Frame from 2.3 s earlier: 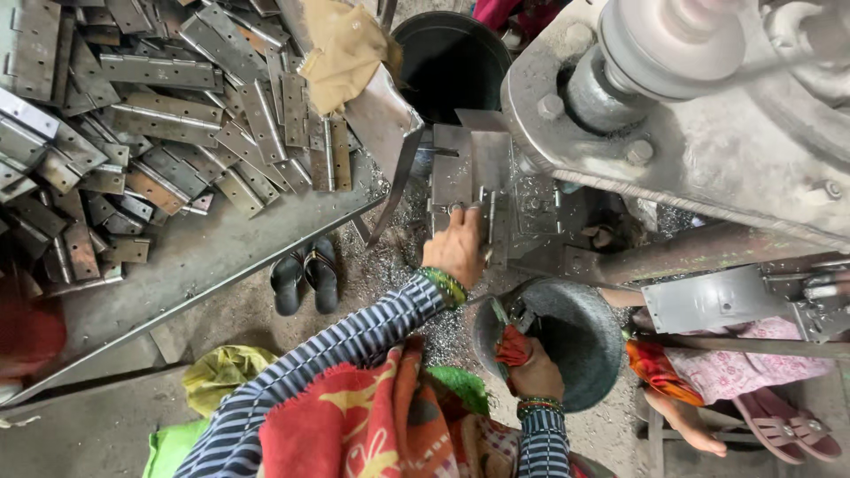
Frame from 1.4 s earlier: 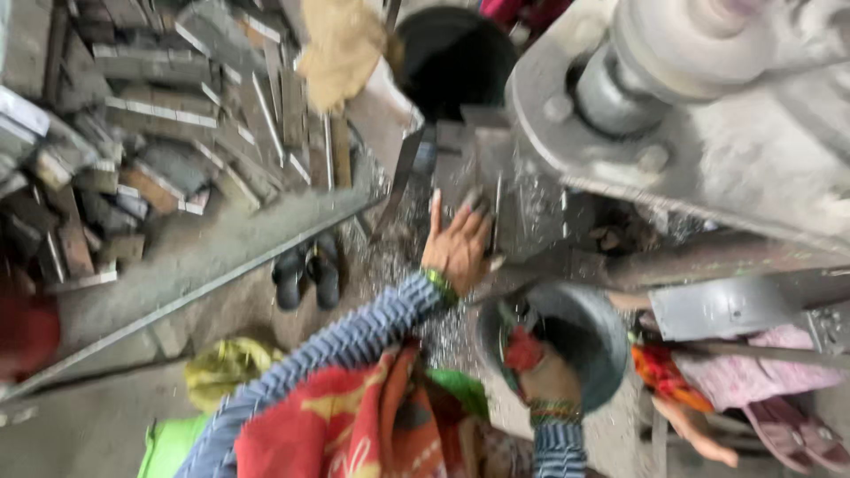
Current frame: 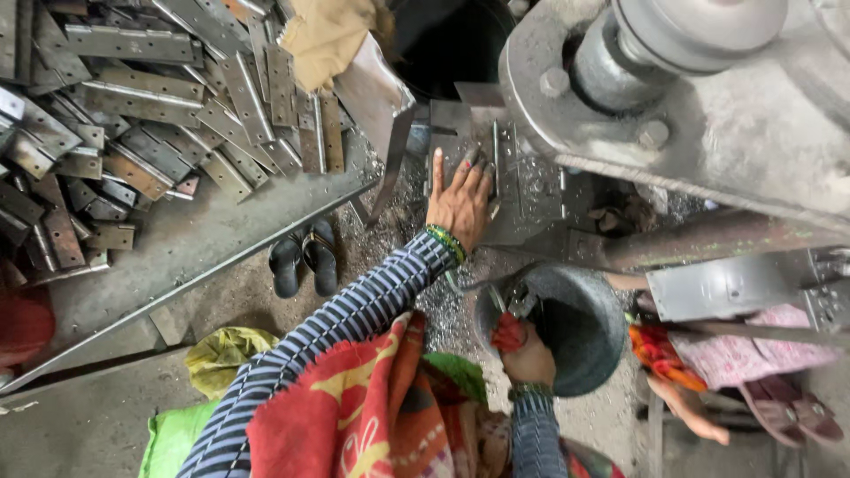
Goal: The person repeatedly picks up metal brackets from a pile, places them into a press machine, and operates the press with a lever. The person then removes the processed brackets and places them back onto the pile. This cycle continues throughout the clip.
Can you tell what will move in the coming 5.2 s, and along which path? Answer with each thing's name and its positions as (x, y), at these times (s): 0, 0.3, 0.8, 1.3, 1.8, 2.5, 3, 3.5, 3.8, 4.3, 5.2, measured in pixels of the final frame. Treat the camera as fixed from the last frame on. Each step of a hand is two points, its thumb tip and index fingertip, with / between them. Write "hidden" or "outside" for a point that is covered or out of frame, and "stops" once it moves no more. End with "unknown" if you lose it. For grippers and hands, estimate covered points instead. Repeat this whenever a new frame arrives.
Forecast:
grey steel hinge: (497, 159) (495, 149) (492, 137) (506, 256) (513, 214) (496, 199) (493, 181) (496, 164) (497, 160) (496, 141) (497, 136)
left hand: (493, 208)/(486, 171) (487, 197)/(484, 157) (487, 173)/(490, 126) (478, 260)/(501, 247) (500, 272)/(509, 230) (503, 239)/(487, 191) (504, 225)/(485, 177) (497, 214)/(490, 171) (494, 208)/(489, 174) (470, 184)/(488, 150) (474, 210)/(484, 191)
right hand: (501, 334)/(516, 322) (518, 342)/(533, 334) (500, 333)/(515, 324) (515, 336)/(533, 332) (514, 342)/(535, 331) (500, 335)/(522, 316) (513, 343)/(531, 326) (515, 350)/(533, 336) (500, 337)/(515, 324) stops

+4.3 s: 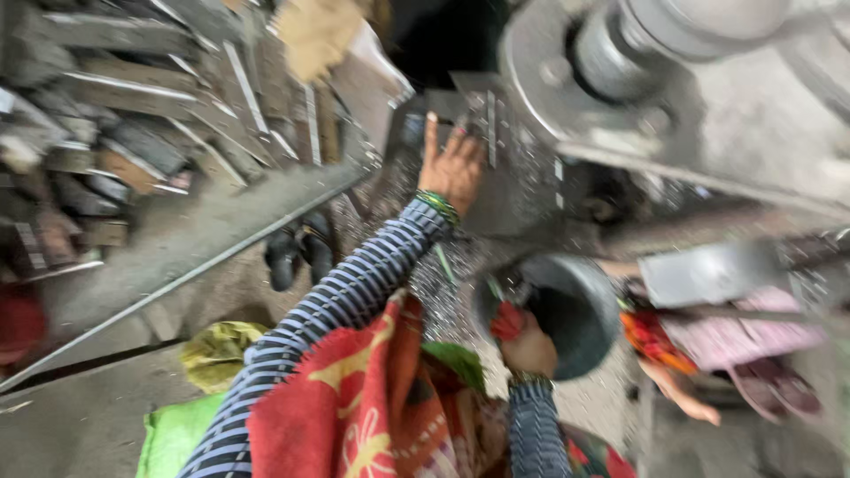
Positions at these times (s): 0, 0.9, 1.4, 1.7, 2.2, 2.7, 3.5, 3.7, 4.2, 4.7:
dark steel hinge: (242, 88) (242, 88) (242, 88) (242, 88) (269, 74) (292, 142) (292, 142) (286, 144) (436, 208) (494, 199)
shiny silver hinge: hidden hidden hidden hidden hidden (222, 145) (229, 153) (244, 166) stops
left hand: (466, 174)/(483, 140) (471, 201)/(481, 181) (426, 208)/(432, 173) (316, 115)/(279, 80) (296, 124)/(275, 72) (284, 181)/(253, 145) (303, 197)/(275, 169) (295, 186)/(268, 173) (419, 223)/(443, 202) (495, 255)/(481, 197)
right hand: (498, 327)/(515, 313) (497, 325)/(517, 313) (512, 330)/(531, 321) (511, 329)/(532, 324) (508, 327)/(528, 322) stops

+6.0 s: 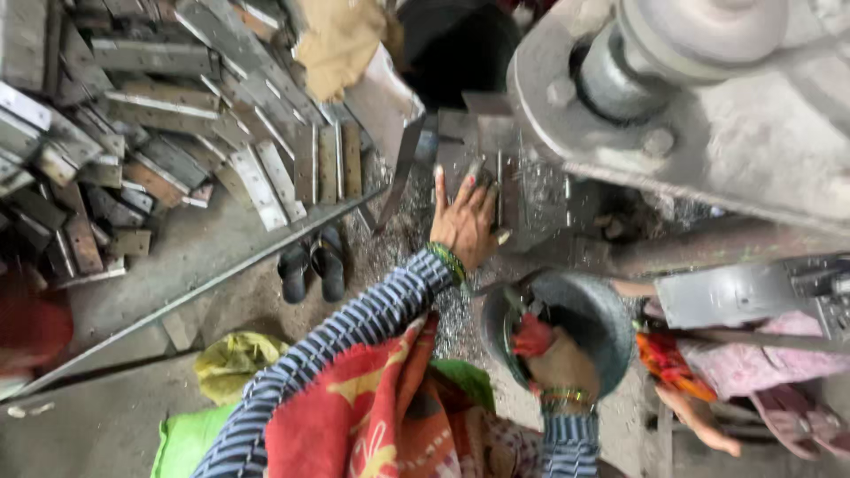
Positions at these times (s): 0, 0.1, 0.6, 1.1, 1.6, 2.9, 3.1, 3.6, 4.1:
dark steel hinge: (499, 190) (500, 188) (502, 168) (499, 154) (499, 144) (497, 214) (503, 211) (497, 193) (501, 178)
left hand: (509, 235)/(492, 185) (509, 230)/(492, 182) (509, 214)/(496, 166) (503, 201)/(494, 152) (504, 185)/(496, 135) (491, 260)/(483, 211) (501, 255)/(493, 204) (504, 235)/(489, 190) (507, 223)/(493, 186)
right hand: (527, 347)/(543, 335) (512, 342)/(529, 331) (517, 345)/(533, 336) (520, 344)/(537, 337) (504, 336)/(518, 326) (519, 349)/(547, 330) (510, 348)/(538, 336) (518, 350)/(540, 338) (519, 347)/(534, 337)

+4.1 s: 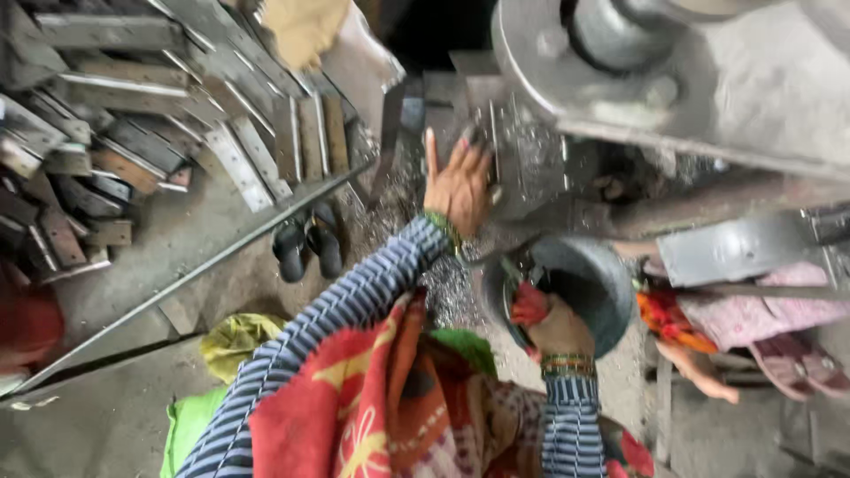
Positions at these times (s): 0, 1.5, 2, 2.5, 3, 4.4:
shiny silver hinge: (248, 162) (248, 162) (252, 152) (409, 196) (490, 187) (496, 132)
left hand: (502, 189)/(486, 151) (446, 194)/(442, 154) (270, 177)/(219, 168) (389, 219)/(395, 200) (490, 225)/(487, 176) (505, 173)/(489, 130)

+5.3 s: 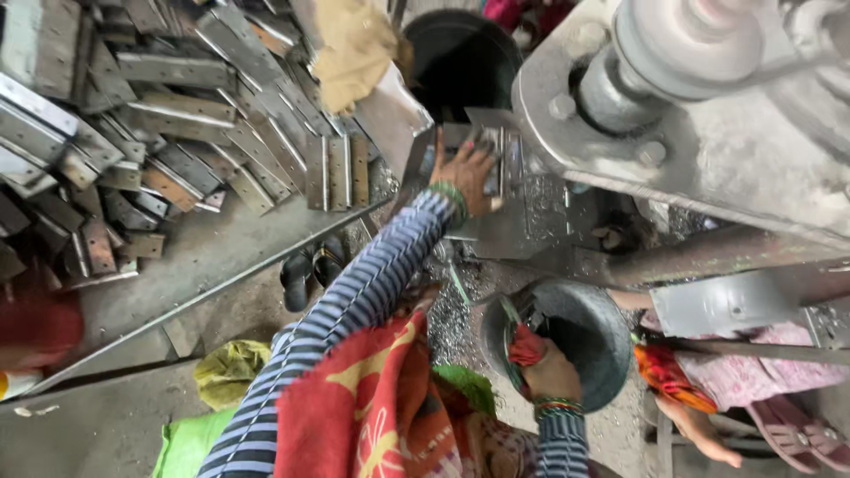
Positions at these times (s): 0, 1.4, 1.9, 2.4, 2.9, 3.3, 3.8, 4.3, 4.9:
shiny silver hinge: (501, 159) (502, 216) (503, 221) (503, 211) (500, 198) (503, 180) (502, 160) (500, 121) hidden
left hand: (503, 205)/(494, 152) (504, 265)/(494, 215) (503, 269)/(491, 222) (499, 255)/(490, 212) (502, 241)/(493, 198) (505, 221)/(494, 181) (504, 201)/(499, 164) (512, 216)/(507, 173) (323, 204)/(296, 168)
right hand: (521, 356)/(535, 348) (520, 359)/(541, 351) (522, 356)/(539, 345) (518, 352)/(532, 342) (511, 347)/(522, 340) (506, 347)/(514, 340) (513, 359)/(523, 339) (521, 356)/(536, 347) (516, 356)/(530, 340)

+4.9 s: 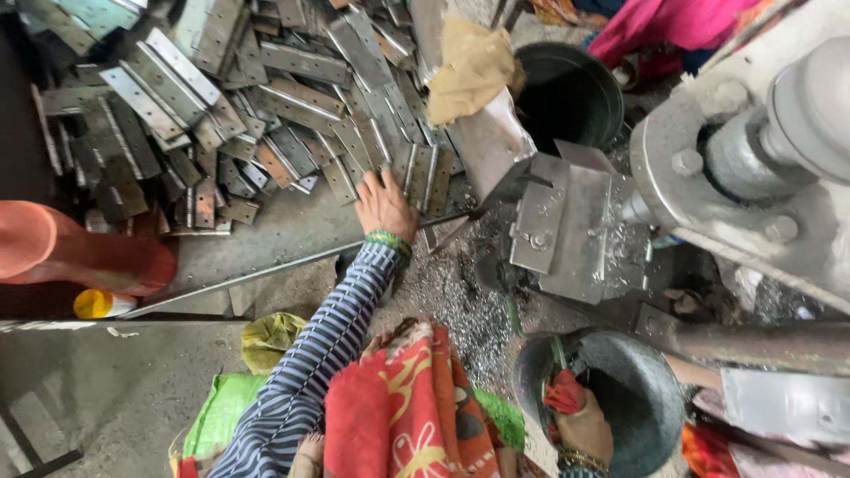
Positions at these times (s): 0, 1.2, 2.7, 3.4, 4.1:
brownish steel hinge: (409, 177) (409, 177) (579, 254) (582, 231) (585, 222)
left hand: (400, 208)/(384, 169) (530, 315)/(522, 285) (571, 298)/(567, 245) (578, 273)/(574, 224) (580, 265)/(577, 221)

